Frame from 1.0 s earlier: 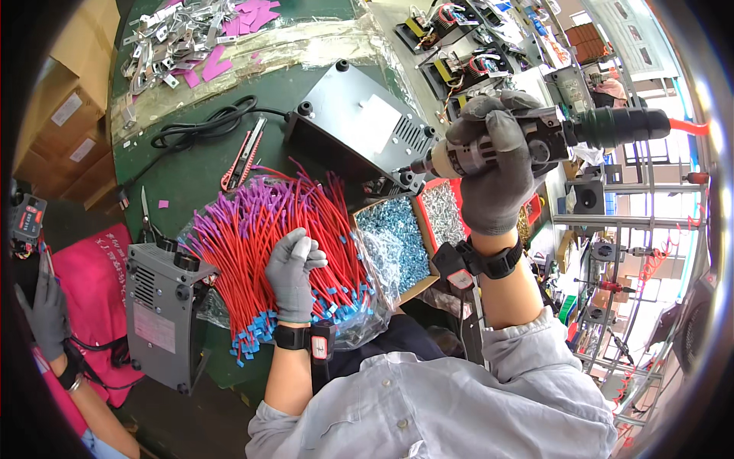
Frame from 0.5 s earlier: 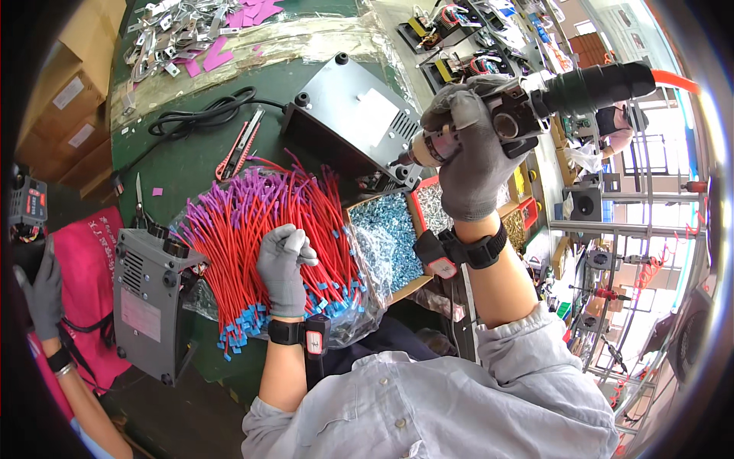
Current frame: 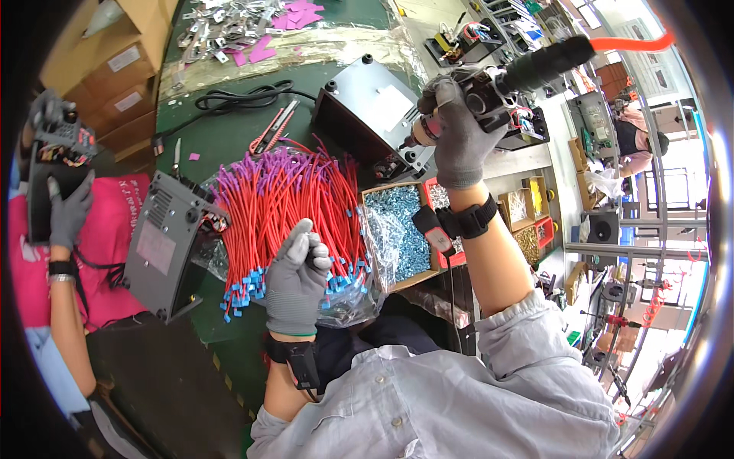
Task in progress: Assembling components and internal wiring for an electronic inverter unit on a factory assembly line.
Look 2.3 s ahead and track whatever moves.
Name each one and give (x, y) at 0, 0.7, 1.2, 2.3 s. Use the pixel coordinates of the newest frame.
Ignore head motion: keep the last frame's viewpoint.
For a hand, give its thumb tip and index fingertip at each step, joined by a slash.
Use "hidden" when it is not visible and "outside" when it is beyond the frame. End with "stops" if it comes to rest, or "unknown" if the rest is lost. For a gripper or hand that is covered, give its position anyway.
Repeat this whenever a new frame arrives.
pneumatic screwdriver: (482, 95) (545, 355) (304, 382) (224, 381)
left hand: (298, 241)/(306, 222) (311, 313)/(338, 299) (209, 308)/(226, 292) (187, 300)/(208, 300)
right hand: (442, 82)/(446, 84) (561, 348)/(581, 294) (382, 413)/(318, 363) (280, 450)/(178, 400)

